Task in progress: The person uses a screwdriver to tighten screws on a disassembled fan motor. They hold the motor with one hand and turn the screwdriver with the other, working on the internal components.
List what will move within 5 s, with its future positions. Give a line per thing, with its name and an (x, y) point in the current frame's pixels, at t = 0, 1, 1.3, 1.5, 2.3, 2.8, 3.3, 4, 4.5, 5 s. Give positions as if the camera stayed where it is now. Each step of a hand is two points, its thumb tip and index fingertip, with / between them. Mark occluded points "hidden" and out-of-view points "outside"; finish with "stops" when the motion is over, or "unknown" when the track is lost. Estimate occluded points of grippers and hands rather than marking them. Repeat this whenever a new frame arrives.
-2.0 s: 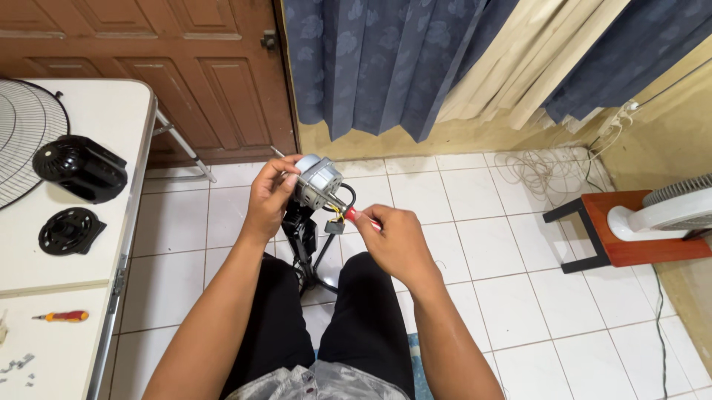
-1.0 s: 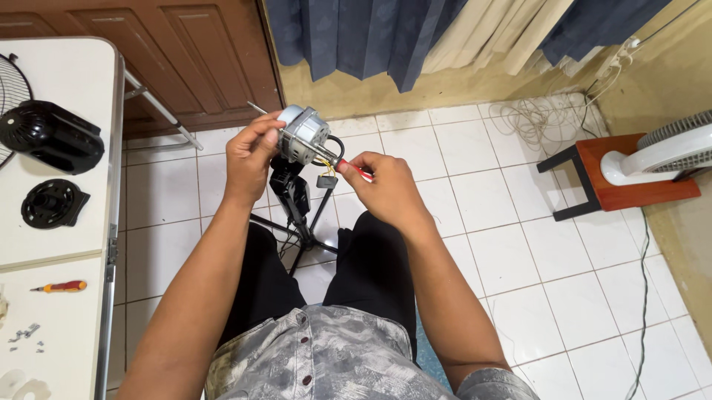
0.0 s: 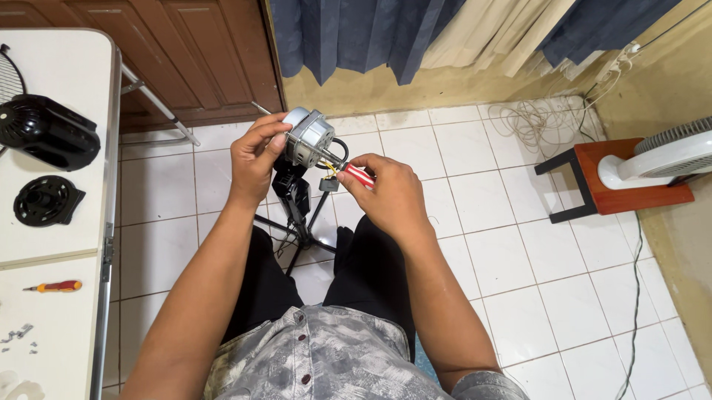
red and white striped screwdriver: (344, 167) (343, 166) (343, 168) (339, 171) (341, 168) (342, 175) (352, 179) (351, 182) (339, 172) (307, 153)
left hand: (284, 139)/(289, 129) (287, 139)/(289, 130) (289, 135)/(291, 130) (288, 132)/(288, 129) (284, 133)/(287, 130) (280, 128)/(285, 127) (244, 135)/(250, 135) (290, 170)/(301, 165) (289, 165)/(308, 166) (285, 168)/(307, 168)
right hand: (339, 176)/(352, 168) (340, 176)/(354, 173) (339, 178)/(354, 173) (334, 180)/(350, 174) (346, 180)/(351, 168) (347, 190)/(342, 160) (356, 194)/(349, 168) (357, 198)/(350, 171) (335, 181)/(343, 160) (316, 161)/(322, 148)

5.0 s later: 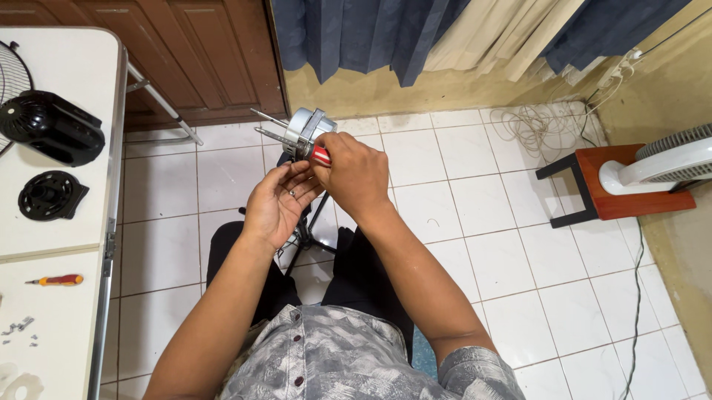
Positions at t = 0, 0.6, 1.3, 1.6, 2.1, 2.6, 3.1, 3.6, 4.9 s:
red and white striped screwdriver: (306, 150) (294, 186) (248, 208) (184, 236) (121, 273) (121, 265) (120, 264) (127, 256) (137, 257)
left hand: (285, 165)/(306, 165) (274, 165)/(303, 165) (216, 214)/(216, 196) (142, 252)/(143, 241) (101, 306)/(98, 280) (89, 297)/(88, 285) (88, 299)/(73, 289) (80, 301)/(68, 290) (86, 300)/(74, 291)
right hand: (315, 158)/(321, 145) (299, 200)/(302, 185) (243, 219)/(259, 218) (184, 248)/(199, 240) (124, 282)/(136, 272) (125, 276)/(139, 266) (123, 275)/(139, 266) (130, 267)/(144, 258) (141, 268)/(153, 257)

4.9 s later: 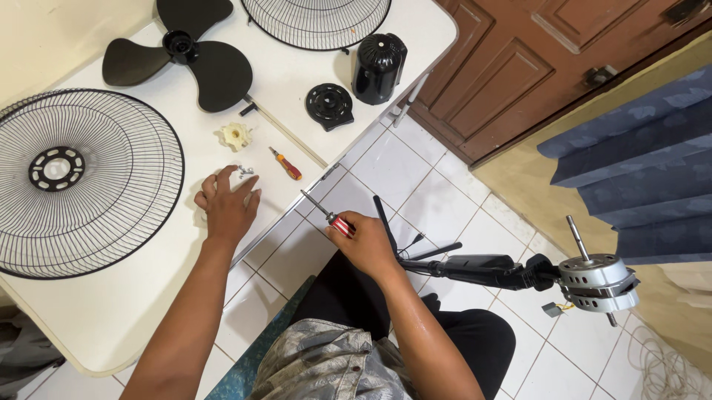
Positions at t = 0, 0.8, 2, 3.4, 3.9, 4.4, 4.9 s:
red and white striped screwdriver: (330, 217) (467, 283) (562, 378) (522, 321) (530, 327) (524, 316) (524, 316)
silver fan motor on black stand: (597, 284) (597, 284) (533, 265) (545, 249) (544, 250) (538, 248) (538, 246)
left hand: (258, 195)/(258, 182) (429, 215)/(436, 202) (552, 270)/(552, 253) (558, 261)/(570, 226) (565, 261)/(565, 241) (556, 254)/(562, 234) (556, 251)/(562, 232)
right hand: (328, 229)/(336, 225) (458, 299)/(468, 282) (554, 393)/(553, 372) (517, 345)/(526, 326) (524, 344)/(536, 330) (519, 334)/(527, 319) (519, 333)/(527, 318)

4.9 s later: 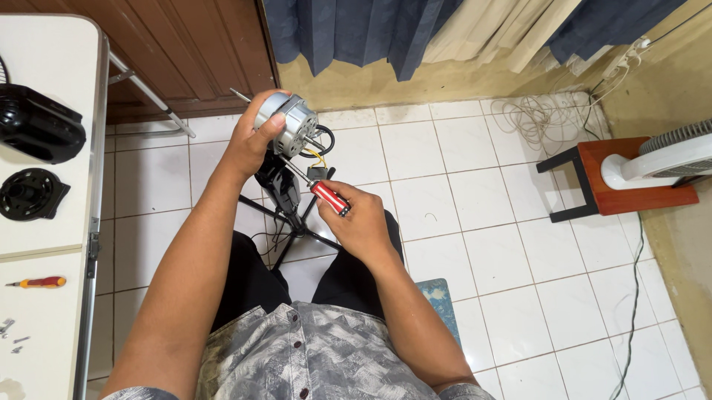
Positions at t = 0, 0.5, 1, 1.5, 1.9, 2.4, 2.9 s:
left hand: (280, 119)/(288, 98) (280, 121)/(288, 98) (279, 121)/(287, 98) (281, 134)/(289, 102) (267, 130)/(285, 102) stops

